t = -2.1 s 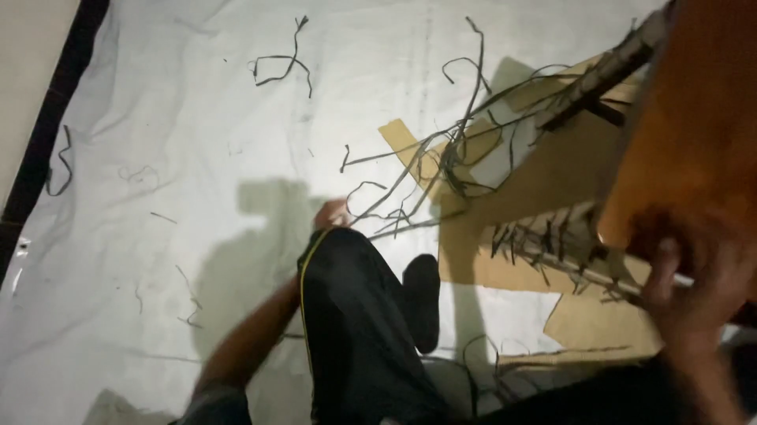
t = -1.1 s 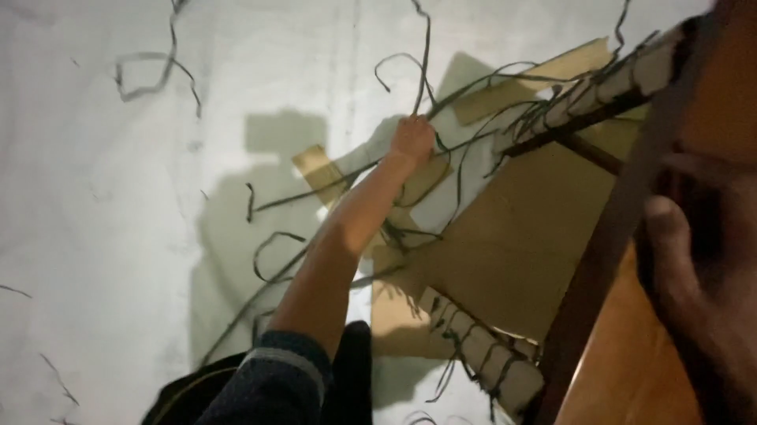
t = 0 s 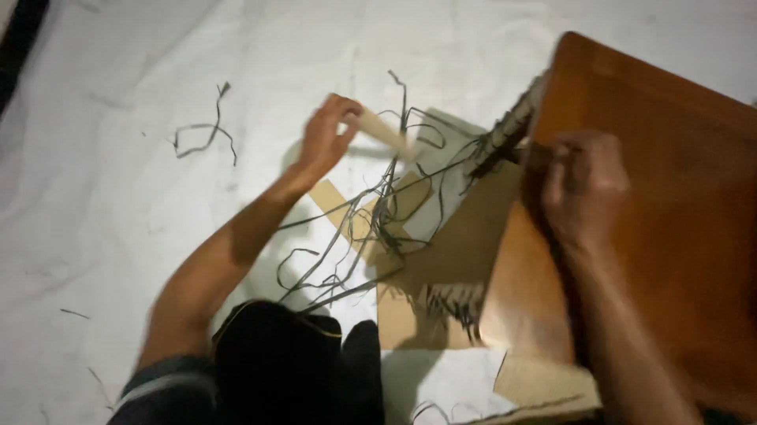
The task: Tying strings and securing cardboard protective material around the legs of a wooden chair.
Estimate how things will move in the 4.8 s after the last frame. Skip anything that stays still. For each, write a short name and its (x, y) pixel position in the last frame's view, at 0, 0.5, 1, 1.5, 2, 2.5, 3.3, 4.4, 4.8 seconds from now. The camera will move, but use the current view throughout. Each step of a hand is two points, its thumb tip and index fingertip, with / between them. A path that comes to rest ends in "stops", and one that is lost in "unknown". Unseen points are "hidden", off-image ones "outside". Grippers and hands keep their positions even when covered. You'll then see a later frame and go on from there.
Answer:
wooden chair: (651, 201) (651, 201) (663, 226) (641, 272) (635, 313) (663, 316) stops
long folded cardboard strip: (381, 130) outside outside outside outside outside (681, 379) (672, 366) (676, 361)
left hand: (358, 126)/(362, 120) outside (511, 273)/(475, 237) (490, 258)/(478, 232) (467, 219)/(463, 215) (555, 304)/(553, 300) (641, 358)/(636, 337) (627, 339)/(595, 308) (615, 332)/(595, 309)
right hand: (559, 157)/(559, 142) (466, 416)/(540, 363) outside outside outside (747, 421)/(715, 382) (646, 374)/(670, 367) (659, 356)/(687, 353) (649, 355)/(689, 357)

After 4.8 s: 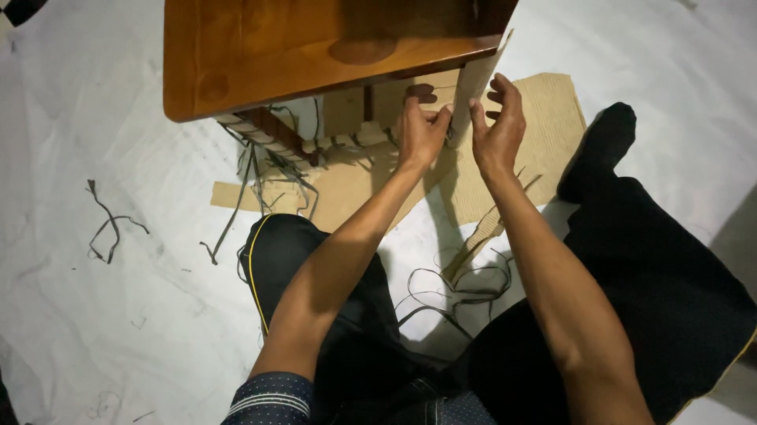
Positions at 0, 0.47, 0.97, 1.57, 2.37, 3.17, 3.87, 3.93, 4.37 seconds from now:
black tying string: (447, 286) (447, 286) (460, 279) (457, 281) (419, 234) (414, 157) (484, 120) (491, 164) (524, 13)
left hand: (447, 109)/(427, 106) (440, 117)/(426, 102) (471, 303)/(470, 299) (463, 316)/(475, 294) (429, 211)/(441, 198) (398, 169)/(404, 172) (451, 151)/(448, 154) (444, 161)/(439, 163) (414, 134)/(418, 125)
right hand: (471, 102)/(496, 76) (492, 95)/(520, 69) (608, 164)/(619, 147) (630, 202)/(641, 188) (584, 205)/(594, 198) (604, 169)/(626, 165) (509, 109)/(511, 134) (526, 103)/(524, 121) (550, 40)/(534, 58)

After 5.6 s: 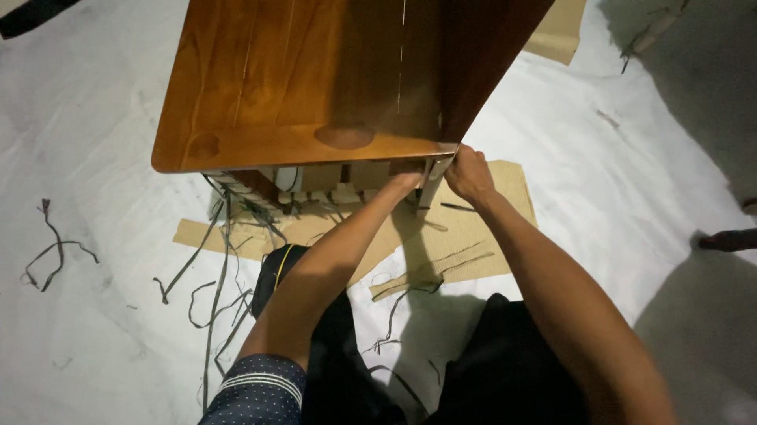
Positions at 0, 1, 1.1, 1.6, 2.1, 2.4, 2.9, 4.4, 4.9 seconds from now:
black tying string: (450, 198) (427, 178) (425, 178) (432, 175) (434, 198) (433, 199) (440, 206) (439, 191) (440, 184)
left hand: (416, 189)/(411, 191) (400, 171)/(404, 171) (403, 170)/(408, 174) (422, 189)/(421, 192) (428, 211)/(429, 208) (427, 215)/(430, 208) (438, 225)/(442, 222) (432, 196)/(430, 193) (429, 197)/(431, 193)
right hand: (445, 159)/(443, 162) (447, 170)/(451, 166) (447, 173)/(451, 168) (444, 181)/(446, 178) (446, 190)/(440, 187) (436, 177)/(436, 179) (432, 171)/(433, 175) (437, 172)/(434, 176) (456, 168)/(455, 168)

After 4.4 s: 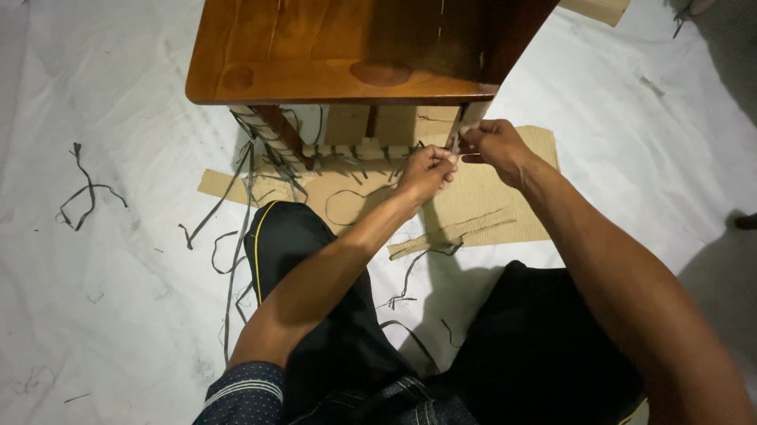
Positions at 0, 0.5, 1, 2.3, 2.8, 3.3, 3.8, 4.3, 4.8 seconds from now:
black tying string: (462, 153) (464, 146) (467, 153) (463, 148) (471, 143) (460, 128) (465, 122) (469, 132) (450, 149)
left hand: (454, 159)/(452, 156) (451, 158)/(453, 155) (460, 148)/(460, 147) (459, 173)/(462, 172) (448, 157)/(449, 159) (425, 143)/(427, 136) (418, 120)/(419, 121) (423, 128)/(419, 121) (435, 131)/(433, 122)
right hand: (461, 132)/(458, 136) (482, 129)/(480, 130) (477, 143)/(477, 142) (466, 129)/(469, 126) (477, 128)/(476, 132) (479, 135)/(476, 138) (478, 148)/(473, 160) (502, 146)/(495, 153) (488, 70)/(484, 82)

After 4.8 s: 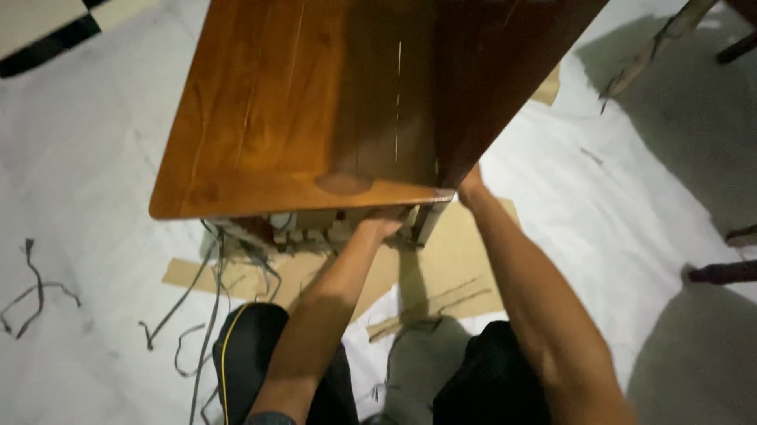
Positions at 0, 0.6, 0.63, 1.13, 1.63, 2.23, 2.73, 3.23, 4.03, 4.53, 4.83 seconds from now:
black tying string: (423, 209) (419, 189) (420, 190) (410, 184) (412, 181) (424, 185) (449, 171) (437, 195) (432, 204) (432, 187) (441, 194)
left hand: (409, 192)/(406, 183) (403, 201)/(404, 199) (401, 204)/(401, 203) (394, 188)/(392, 187) (400, 187)/(397, 182) (399, 179)/(401, 187) (406, 177)/(406, 174) (407, 173)/(413, 176) (406, 189)/(405, 184) (415, 194)/(411, 205) (435, 194)/(427, 208)
right hand: (451, 143)/(449, 152) (449, 185)/(452, 188) (446, 191)/(450, 193) (429, 197)/(426, 193) (426, 194)/(430, 199) (429, 202)/(434, 198) (447, 171)/(444, 179) (439, 187)/(435, 167) (444, 179)/(437, 175) (450, 183)/(442, 183) (453, 193)/(448, 186)

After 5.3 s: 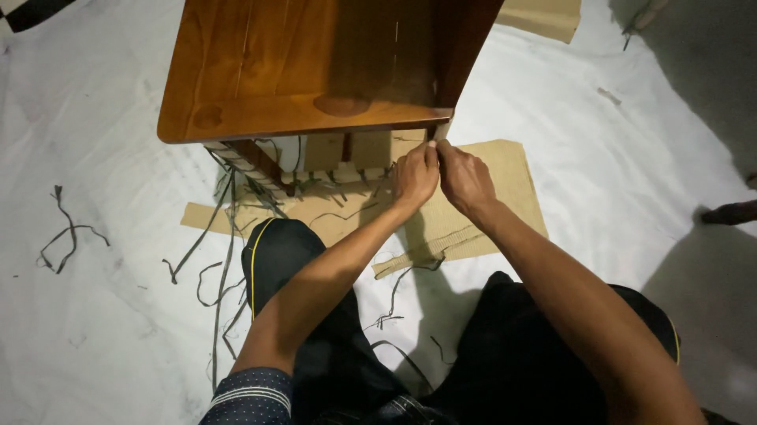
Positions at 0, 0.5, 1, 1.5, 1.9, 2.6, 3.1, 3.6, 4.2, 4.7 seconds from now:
black tying string: (434, 144) (433, 152) (429, 165) (438, 154) (433, 153) (433, 142) (444, 146) (425, 166) (430, 167) (429, 153)
left hand: (431, 145)/(433, 165) (429, 151)/(432, 168) (429, 146)/(443, 157) (430, 156)/(432, 170) (430, 164)/(433, 174) (411, 148)/(412, 148) (410, 146)/(408, 150) (425, 163)/(419, 155) (418, 143)/(428, 143) (413, 139)/(418, 134)
right hand: (450, 166)/(440, 153) (446, 169)/(440, 167) (434, 180)/(433, 180) (440, 151)/(441, 158) (436, 147)/(435, 153) (449, 163)/(452, 171) (478, 157)/(477, 162) (464, 117)/(463, 122) (465, 108)/(464, 115) (463, 137)/(465, 139)

